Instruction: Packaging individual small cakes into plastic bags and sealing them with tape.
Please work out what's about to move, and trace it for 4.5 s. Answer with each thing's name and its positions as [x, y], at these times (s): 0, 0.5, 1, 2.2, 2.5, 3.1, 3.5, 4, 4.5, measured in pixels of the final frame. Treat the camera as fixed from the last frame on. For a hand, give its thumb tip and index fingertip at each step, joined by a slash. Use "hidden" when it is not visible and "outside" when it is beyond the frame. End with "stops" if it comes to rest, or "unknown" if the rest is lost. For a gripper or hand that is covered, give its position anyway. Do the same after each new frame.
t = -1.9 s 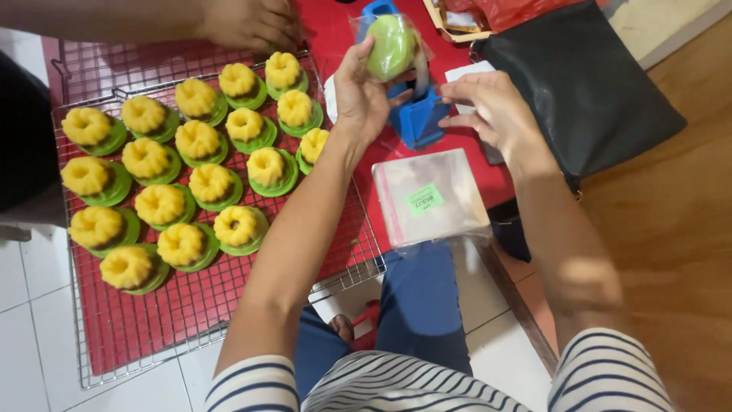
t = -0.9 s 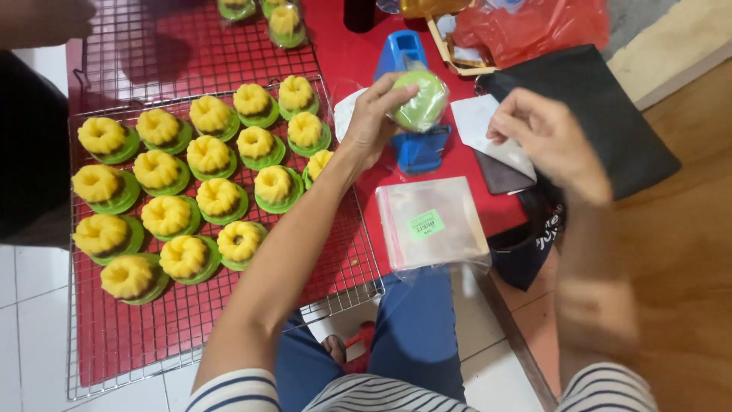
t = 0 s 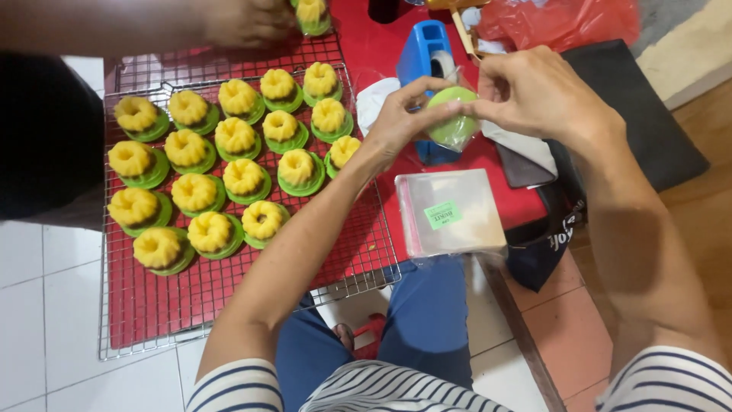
small yellow and green cake in clear plastic bag: [452, 117] [455, 127] [412, 80] [426, 82] [428, 84] [438, 87] [408, 128] [425, 128] [434, 138]
left hand: [456, 105]/[456, 90] [448, 127]/[464, 97] [401, 81]/[408, 74] [409, 85]/[418, 82] [410, 84]/[419, 83] [398, 107]/[424, 108] [409, 120]/[420, 106] [421, 119]/[421, 106] [438, 125]/[437, 116]
right hand: [463, 110]/[500, 105] [474, 113]/[479, 110] [464, 92]/[460, 112] [463, 143]/[466, 147] [469, 146]/[465, 150] [331, 120]/[305, 122] [270, 38]/[268, 34] [459, 103]/[435, 81] [454, 122]/[416, 86]

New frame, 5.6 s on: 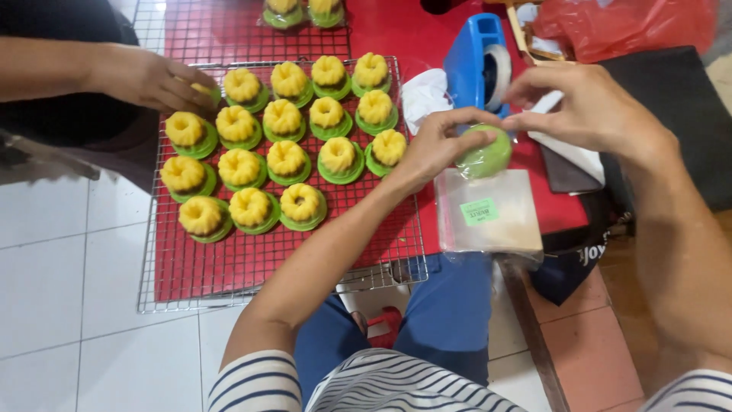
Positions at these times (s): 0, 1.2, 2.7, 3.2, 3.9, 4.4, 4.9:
small yellow and green cake in clear plastic bag: [484, 151] outside [331, 2] [315, 32] stops
left hand: [493, 135]/[501, 127] outside [350, 16]/outside unknown
right hand: [506, 129]/[510, 108] [540, 86]/[555, 38] [571, 184]/[581, 157] [570, 215]/[582, 195] [422, 316]/[420, 300] [422, 312]/[419, 296] [417, 310]/[413, 296]

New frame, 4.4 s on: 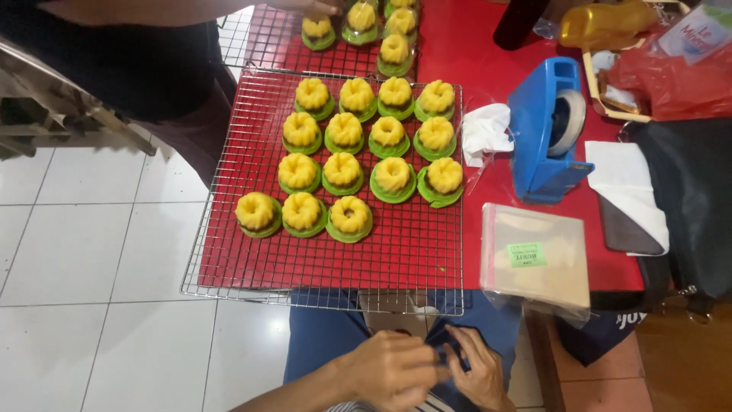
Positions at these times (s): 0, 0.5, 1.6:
left hand: [431, 379]/[443, 374] [383, 348]/[400, 342] [396, 337]/[406, 332]

